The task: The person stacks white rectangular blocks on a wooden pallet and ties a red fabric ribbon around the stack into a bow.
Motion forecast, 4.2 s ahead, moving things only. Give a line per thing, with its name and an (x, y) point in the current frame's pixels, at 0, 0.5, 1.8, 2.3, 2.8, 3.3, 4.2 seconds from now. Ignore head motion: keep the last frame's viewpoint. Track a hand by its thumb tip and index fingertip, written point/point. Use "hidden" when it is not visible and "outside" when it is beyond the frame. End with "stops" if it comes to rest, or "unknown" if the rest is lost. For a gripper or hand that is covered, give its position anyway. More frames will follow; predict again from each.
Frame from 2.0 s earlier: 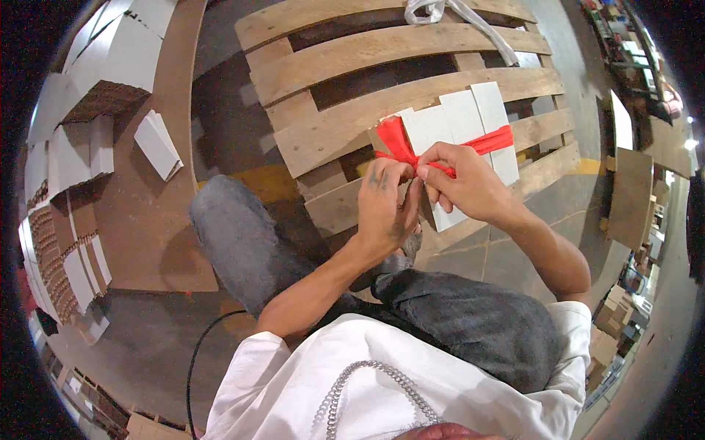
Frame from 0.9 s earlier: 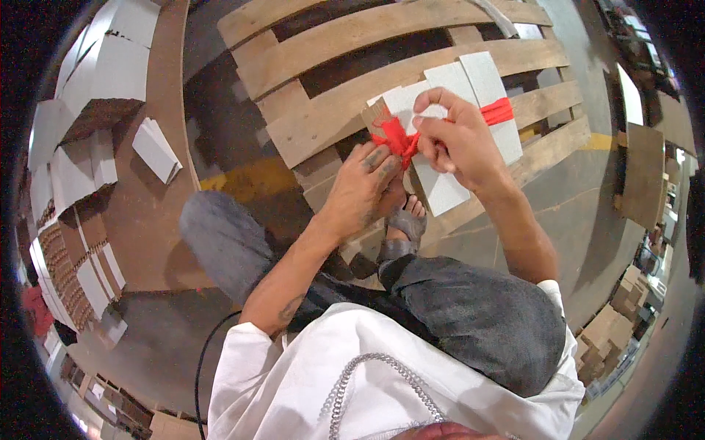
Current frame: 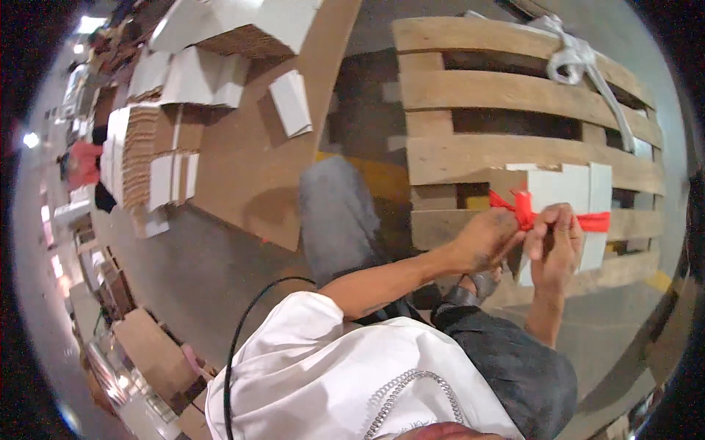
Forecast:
red fabric ribbon: (527, 216) (523, 215) (567, 230) (581, 209) (575, 210) (575, 212) (555, 221)
white rectangular cardboard piece: (291, 102) (291, 102) (572, 252) (572, 255) (554, 238) (555, 231) (566, 216)
left hand: (518, 237)/(511, 235) (505, 231)/(509, 217) (565, 283)/(541, 275) (556, 210)/(557, 197) (565, 228)/(555, 209) (561, 242)/(564, 196) (607, 177)/(582, 153)
right hand: (568, 210)/(548, 216) (566, 198)/(550, 205) (593, 293)/(591, 259) (571, 299)/(594, 280) (564, 289)/(584, 264) (558, 279)/(587, 253) (549, 267)/(595, 243)

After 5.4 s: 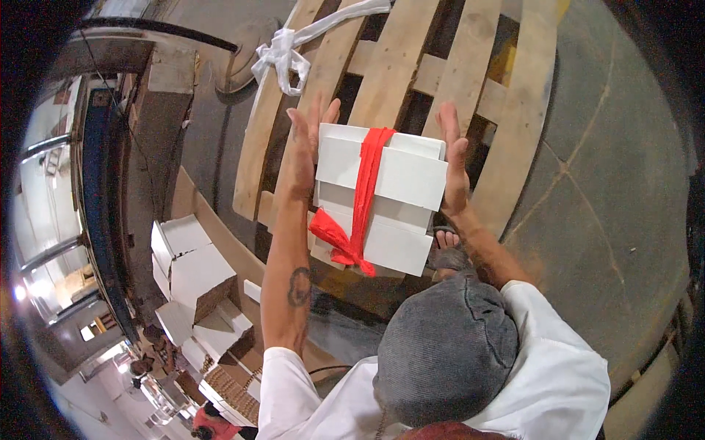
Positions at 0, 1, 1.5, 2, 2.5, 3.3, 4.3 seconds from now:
bundle of white cardboard blocks: (377, 198) (380, 195) (392, 197) (381, 196) stops
white rectangular cardboard piece: hidden hidden (238, 312) (251, 307) (235, 290) (432, 263) (407, 269)
left hand: (287, 111)/(323, 95) (311, 119)/(329, 100) (377, 136)/(383, 115) (264, 279)/(264, 286) (246, 288)/(252, 285) (362, 207)/(353, 178) (359, 192)/(349, 168)
right hand: (455, 143)/(442, 104) (447, 132)/(423, 135) (400, 181)/(407, 123) (481, 153)/(487, 115) (485, 186)/(491, 139) (454, 290)/(458, 232) (418, 292)/(424, 233)

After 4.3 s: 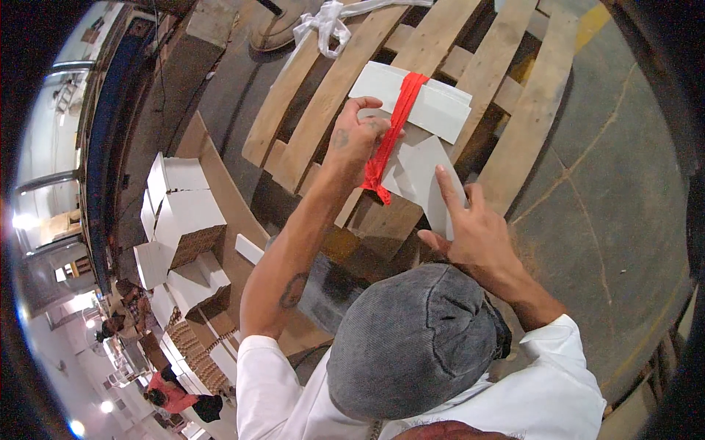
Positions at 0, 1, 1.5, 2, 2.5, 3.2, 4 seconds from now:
bundle of white cardboard blocks: (405, 132) (405, 132) (405, 132) (407, 132) (403, 134) (402, 133) (405, 149)
white rectangular cardboard piece: (430, 185) (421, 163) (422, 161) (420, 155) (400, 143) (395, 145) (395, 145)
left hand: (388, 122)/(379, 106) (392, 169)/(366, 124) (393, 167)/(361, 145) (353, 92)/(353, 91) (338, 91)/(352, 91) (355, 71)/(367, 71) (345, 182)/(361, 174)
right hand: (428, 234)/(443, 169) (455, 216)/(459, 147) (464, 220)/(465, 157) (476, 203)/(480, 115) (455, 184)/(469, 94) (459, 129)/(480, 99) (412, 100)/(410, 113)

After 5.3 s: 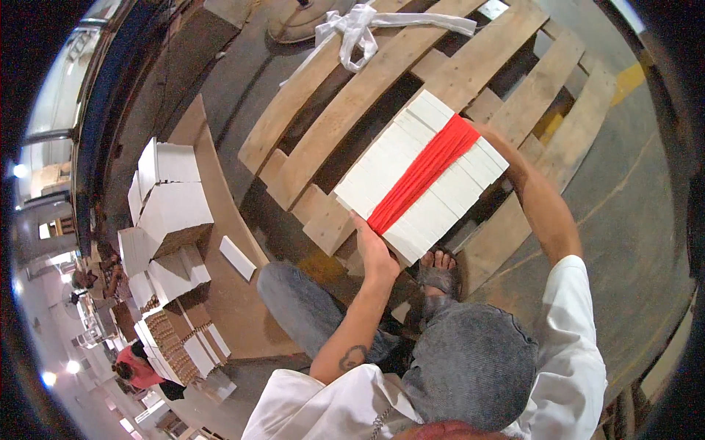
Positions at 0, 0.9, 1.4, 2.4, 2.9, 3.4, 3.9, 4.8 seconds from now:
red fabric ribbon: (424, 174) (424, 174) (424, 174) (424, 174) (424, 174) (424, 174) (437, 138) (422, 148)
white rectangular cardboard piece: (237, 257) (237, 257) (215, 257) (590, 245) (590, 249) (569, 230) (530, 215) (519, 213)
left hand: (351, 210)/(373, 199) (368, 184)/(391, 179) (235, 258)/(227, 262) (454, 224)/(463, 213) (333, 240)/(333, 240) (323, 177)/(311, 158) (430, 166)/(414, 152) (444, 171)/(411, 154)
right hand: (462, 123)/(453, 128) (441, 109)/(469, 91) (502, 118)/(512, 100) (602, 234)/(594, 215) (603, 240)/(597, 222) (579, 222)/(569, 202) (514, 231)/(508, 184) (494, 240)/(475, 198)

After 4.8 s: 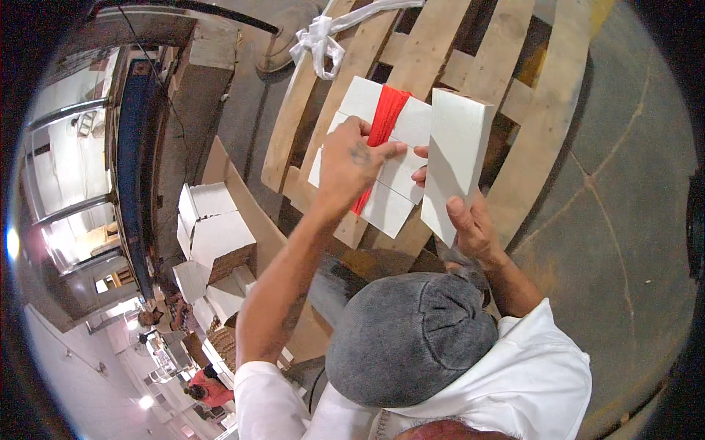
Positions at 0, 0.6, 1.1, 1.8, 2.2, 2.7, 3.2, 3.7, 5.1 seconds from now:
red fabric ribbon: (379, 132) (377, 116) (368, 150) (365, 141) (373, 152) (388, 127) (379, 143) (381, 139) (379, 135)
white rectangular cardboard piece: (457, 163) (449, 163) (528, 111) (511, 114) stops
left hand: (400, 146)/(371, 141) (379, 129)/(364, 128) (378, 134)/(372, 131) (371, 129)/(367, 128) (347, 171)/(309, 144) (388, 163)/(359, 138) (373, 157)/(351, 139) (389, 172)/(357, 139) (375, 152)/(362, 129)
right hand: (451, 198)/(428, 162) (437, 199)/(427, 154) (508, 138)/(517, 107) (384, 118)/(363, 78) (385, 107)/(396, 78) (393, 105)/(383, 80) (395, 130)/(380, 124) (392, 129)/(382, 121) (398, 110)/(382, 91)

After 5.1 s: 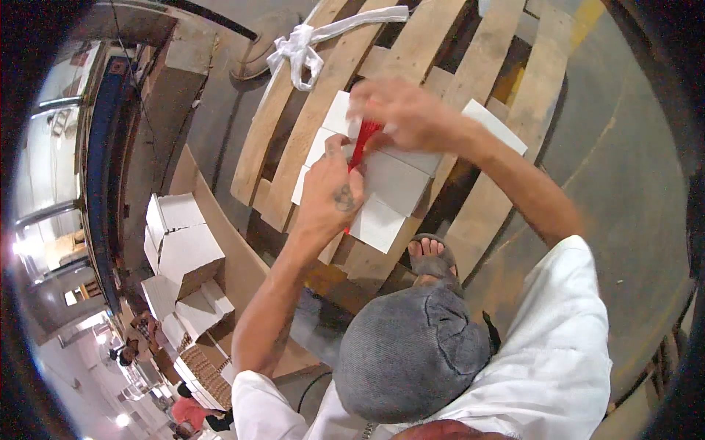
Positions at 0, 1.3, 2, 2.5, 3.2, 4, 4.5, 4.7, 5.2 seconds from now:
bundle of white cardboard blocks: (366, 170) (366, 170) (366, 170) (366, 170) (366, 170) (366, 170) (357, 185) stops
red fabric ribbon: (360, 152) (360, 153) (363, 162) (359, 163) (356, 173) (354, 187) stops
white rectangular cardboard piece: (495, 129) (412, 180) (412, 173) (409, 168) (395, 171) (381, 186) (372, 186) (361, 188) (350, 184)
left hand: (357, 169)/(344, 145) (364, 168)/(361, 170) (387, 192)/(360, 173) (378, 182)/(358, 179) (385, 201)/(347, 177) (330, 191)/(309, 181) (295, 155)/(328, 142) (300, 156)/(329, 146) (303, 158)/(317, 136)
right hand: (382, 128)/(367, 107) (450, 209)/(407, 143) (452, 188)/(401, 138) (449, 177)/(396, 137) (432, 192)/(397, 112) (410, 204)/(415, 146) (404, 204)/(398, 154) (387, 206)/(383, 158) (388, 174)/(390, 153)

